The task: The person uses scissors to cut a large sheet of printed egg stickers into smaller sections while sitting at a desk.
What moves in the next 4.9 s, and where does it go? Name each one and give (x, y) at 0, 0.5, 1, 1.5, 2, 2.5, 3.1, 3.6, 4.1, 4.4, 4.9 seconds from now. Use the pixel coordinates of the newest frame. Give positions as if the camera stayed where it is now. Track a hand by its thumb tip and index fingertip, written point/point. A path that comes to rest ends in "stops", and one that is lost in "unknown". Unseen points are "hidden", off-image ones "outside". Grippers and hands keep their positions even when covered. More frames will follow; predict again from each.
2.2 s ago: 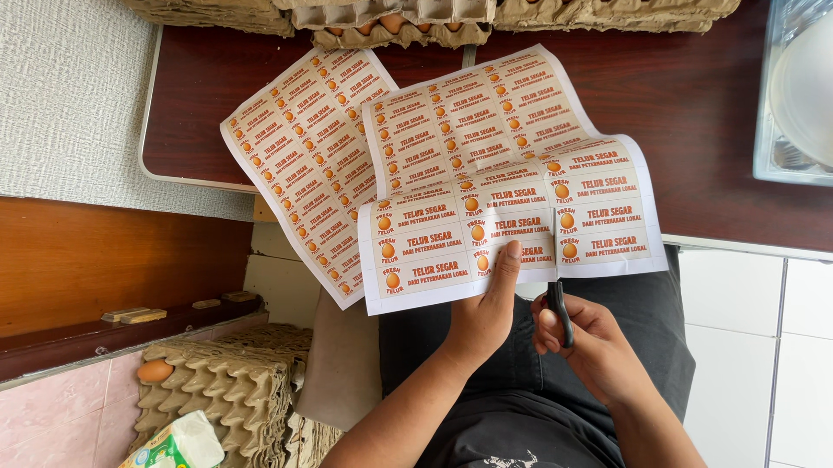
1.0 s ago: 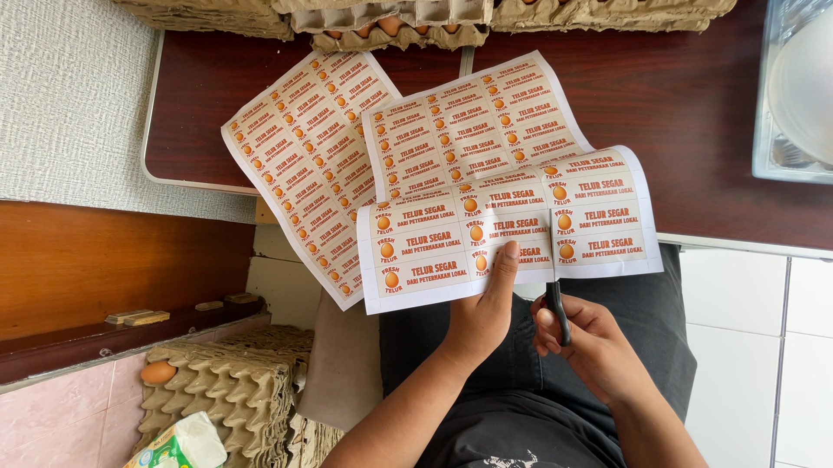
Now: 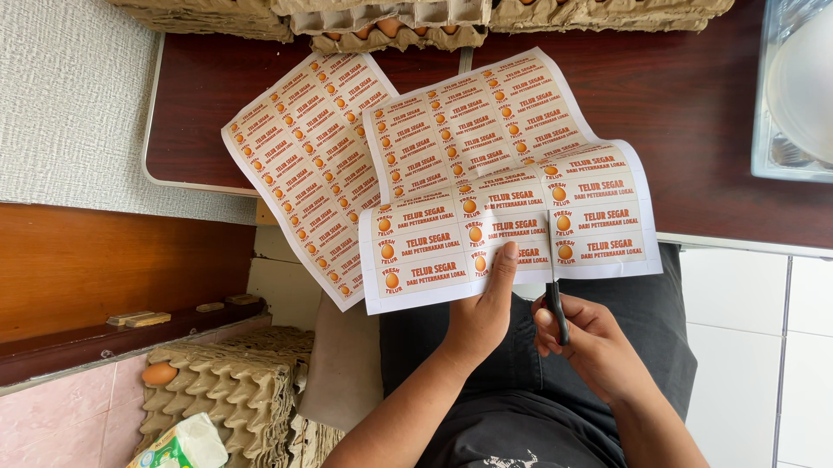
left hand: (513, 249)/(501, 213) (514, 248)/(499, 211) (513, 249)/(503, 213) (513, 249)/(503, 213) (511, 251)/(498, 212) (510, 252)/(499, 213) (509, 253)/(496, 215) (505, 252)/(493, 215) (511, 256)/(496, 215) (509, 260)/(495, 218) (517, 268)/(511, 231)
right hand: (540, 315)/(544, 334) (540, 315)/(542, 333) (539, 315)/(541, 333) (539, 314)/(548, 337) (536, 319)/(545, 341) (537, 319)/(546, 341) (538, 318)/(541, 337) (531, 313)/(533, 323) (543, 318)/(527, 325) (540, 311)/(524, 319) (546, 301)/(531, 306)

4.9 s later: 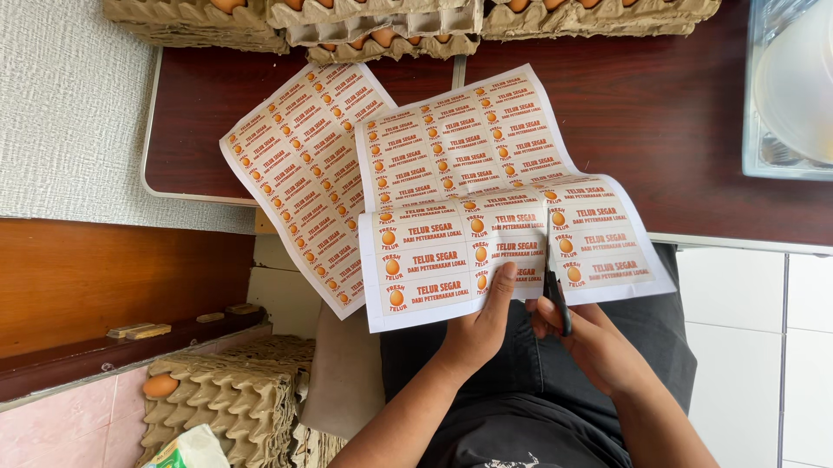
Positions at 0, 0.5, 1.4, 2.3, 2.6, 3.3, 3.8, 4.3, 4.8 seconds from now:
left hand: (513, 271)/(507, 235) (508, 278)/(496, 241) (507, 283)/(501, 244) (510, 282)/(495, 254) (505, 280)/(492, 251) (506, 280)/(491, 255) (510, 280)/(494, 250) stops
right hand: (543, 303)/(529, 309) (541, 302)/(536, 310) (540, 299)/(532, 293) (539, 288)/(522, 297) (540, 294)/(525, 301) (536, 294)/(525, 305) (539, 287)/(522, 296) (541, 288)/(524, 287) (539, 287)/(528, 288)

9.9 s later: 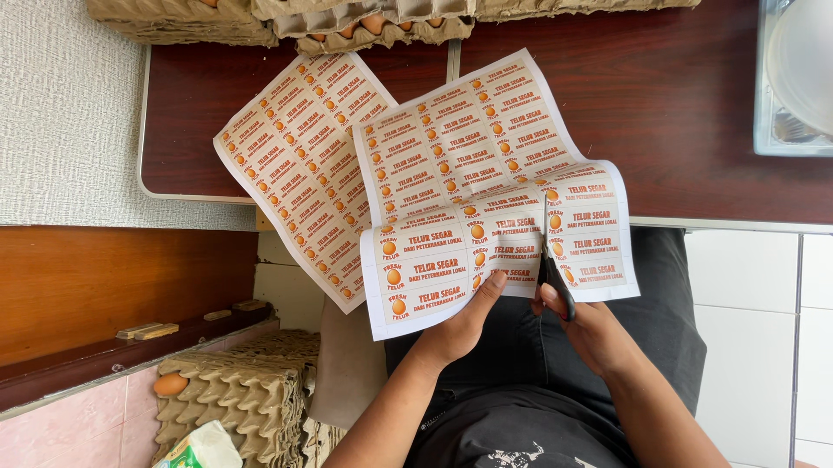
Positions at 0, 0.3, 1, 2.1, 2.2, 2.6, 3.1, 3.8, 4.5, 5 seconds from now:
large egg sticker sheet with a slit: (485, 194) (484, 193) (497, 184) (500, 183) stops
left hand: (511, 271)/(496, 248) (513, 271)/(496, 248) (519, 275)/(501, 252) (517, 275)/(506, 254) (517, 276)/(506, 253) (518, 276)/(507, 254) (519, 275)/(507, 252) (524, 276)/(509, 258) stops

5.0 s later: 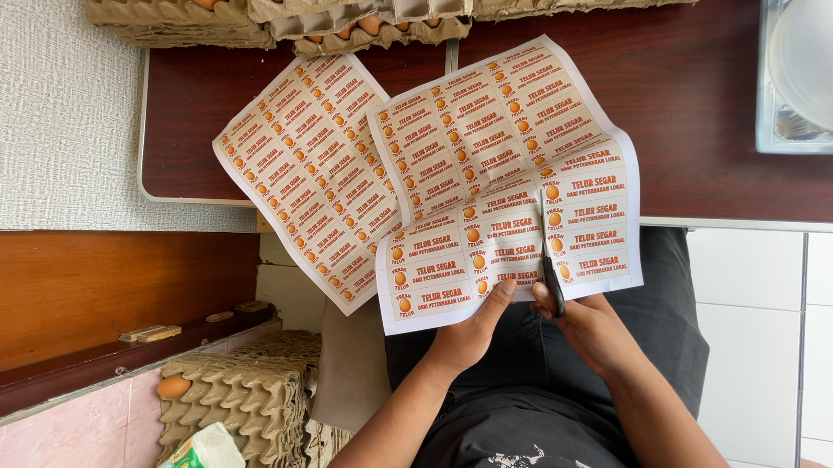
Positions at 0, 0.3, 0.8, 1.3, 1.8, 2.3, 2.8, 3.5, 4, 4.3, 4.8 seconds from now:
large egg sticker sheet with a slit: (500, 183) (501, 184) (500, 186) (518, 188) (497, 191) (500, 184) (504, 189) (489, 194) (491, 193) (492, 192) (498, 186)
black-handled scissors: (547, 255) (546, 255) (549, 257) (543, 261) (542, 263) (537, 266) (558, 268) (548, 256) (549, 254) stops
left hand: (520, 277)/(509, 260) (521, 279)/(509, 260) (516, 277)/(502, 255) (501, 276)/(498, 255) (500, 286)/(490, 259) (453, 265)/(445, 240) (478, 277)/(462, 242) (483, 279)/(474, 257) stops
right hand: (531, 288)/(531, 290) (532, 288)/(531, 289) (534, 289)/(533, 284) (541, 295)/(533, 289) (536, 300)/(525, 285) (534, 296)/(525, 262) (554, 296)/(546, 292) (558, 279)/(540, 303) (556, 263)/(525, 279) (543, 271)/(526, 277) (535, 266)/(524, 264)

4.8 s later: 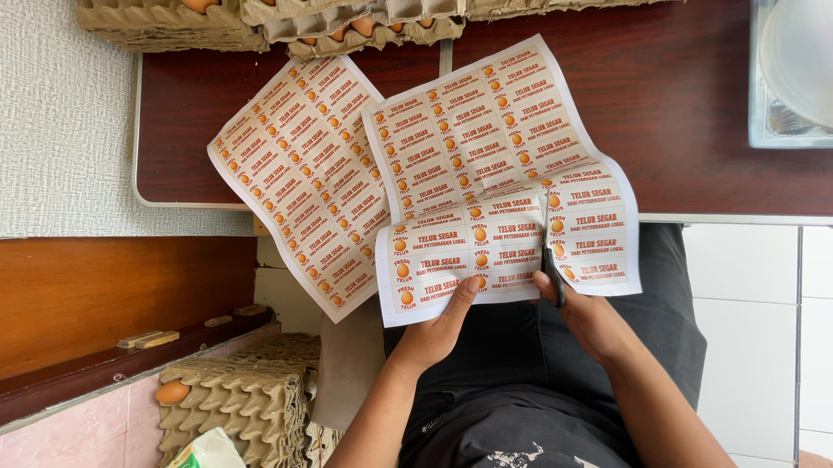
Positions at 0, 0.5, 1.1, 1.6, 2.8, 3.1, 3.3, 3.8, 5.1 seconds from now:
large egg sticker sheet with a slit: (495, 186) (503, 176) (494, 175) (493, 166) (500, 157) (509, 156) (513, 161) (517, 166) (496, 162)
black-handled scissors: (547, 248) (545, 242) (543, 239) (533, 220) (531, 229) (543, 226) (548, 228) (557, 236) (554, 229)
left hand: (479, 277)/(474, 255) (486, 270)/(489, 257) (502, 270)/(489, 257) (616, 296)/(592, 263) (648, 249)/(635, 249) (631, 242)/(630, 244) (644, 273)/(651, 251) (553, 242)/(520, 213) (449, 248)/(419, 186)
right hand: (532, 265)/(522, 263) (537, 262)/(533, 271) (540, 260)/(536, 257) (539, 281)/(549, 263) (568, 270)/(565, 264) (556, 255)/(550, 250) (547, 251)/(537, 246) (555, 251)/(536, 250) (535, 249)/(533, 224)

